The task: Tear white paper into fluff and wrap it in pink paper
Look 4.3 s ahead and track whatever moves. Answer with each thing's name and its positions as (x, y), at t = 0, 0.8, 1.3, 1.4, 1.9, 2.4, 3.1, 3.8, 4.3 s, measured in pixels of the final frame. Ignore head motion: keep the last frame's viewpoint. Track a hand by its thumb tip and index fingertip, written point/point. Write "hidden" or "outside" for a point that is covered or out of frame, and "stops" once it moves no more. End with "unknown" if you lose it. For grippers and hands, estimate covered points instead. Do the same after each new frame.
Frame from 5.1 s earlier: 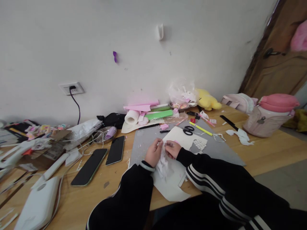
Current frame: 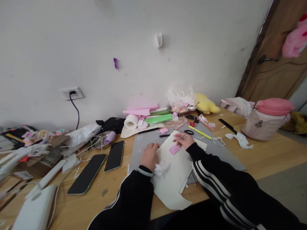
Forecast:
small pink paper piece: (175, 149) (166, 150) stops
left hand: (154, 155)/(159, 150) (167, 155)/(166, 149) stops
right hand: (173, 139)/(174, 138) (168, 147)/(169, 148) (169, 148)/(169, 148) (169, 146)/(169, 147) (169, 150)/(170, 148) (169, 149)/(170, 149) (170, 149)/(170, 147) (174, 144)/(171, 145) (177, 150)/(168, 151)

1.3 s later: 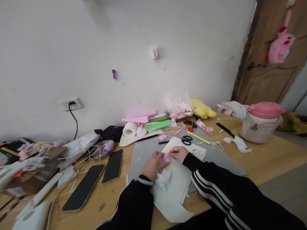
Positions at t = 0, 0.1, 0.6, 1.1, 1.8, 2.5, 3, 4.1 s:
right hand: (168, 155)/(168, 155) (168, 153)/(168, 154) (168, 157)/(169, 155) (168, 156)/(169, 156) (169, 156)/(169, 154) (173, 151)/(170, 152) (176, 157)/(167, 158) (175, 159)/(167, 160)

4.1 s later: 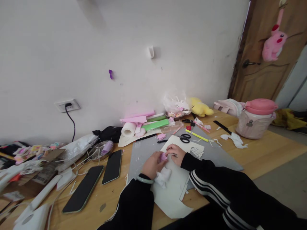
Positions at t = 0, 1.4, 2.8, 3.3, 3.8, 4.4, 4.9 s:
crumpled white tissue paper: (163, 177) (163, 169) (165, 178) (165, 175) (165, 176) (166, 177) (166, 180)
left hand: (166, 160)/(165, 155) (156, 151)/(156, 153) (162, 154)/(164, 157) (159, 152)/(160, 156) (161, 153)/(161, 156) (162, 154)/(163, 157) (164, 155)/(165, 159)
right hand: (173, 157)/(165, 158) (171, 153)/(170, 149) (167, 161)/(167, 162) (167, 159)/(168, 160) (166, 156)/(168, 157) (167, 159)/(170, 160) (168, 160)/(165, 159)

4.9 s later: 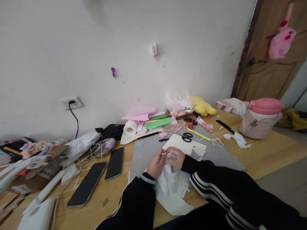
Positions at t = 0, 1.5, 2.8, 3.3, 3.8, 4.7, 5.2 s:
left hand: (166, 153)/(167, 157) (163, 151)/(163, 156) (163, 152)/(160, 141) (164, 152)/(159, 141) (163, 152)/(160, 142) stops
right hand: (169, 159)/(167, 157) (174, 156)/(165, 143) (167, 152)/(162, 147) (166, 153)/(162, 147) (165, 160)/(164, 156) (170, 159)/(169, 158) (170, 156)/(170, 155)

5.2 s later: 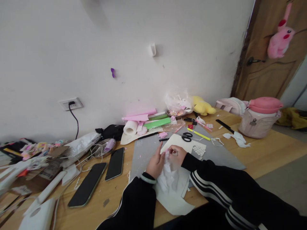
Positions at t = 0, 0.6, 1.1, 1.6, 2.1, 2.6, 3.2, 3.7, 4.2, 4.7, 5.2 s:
left hand: (164, 153)/(161, 143) (164, 152)/(162, 143) (164, 153)/(163, 144) (164, 153)/(164, 144) (165, 153)/(165, 145) (165, 153)/(165, 145) (165, 153)/(166, 146) (167, 154)/(168, 152) (168, 155)/(167, 156) (167, 155)/(167, 157) (166, 154)/(167, 154)

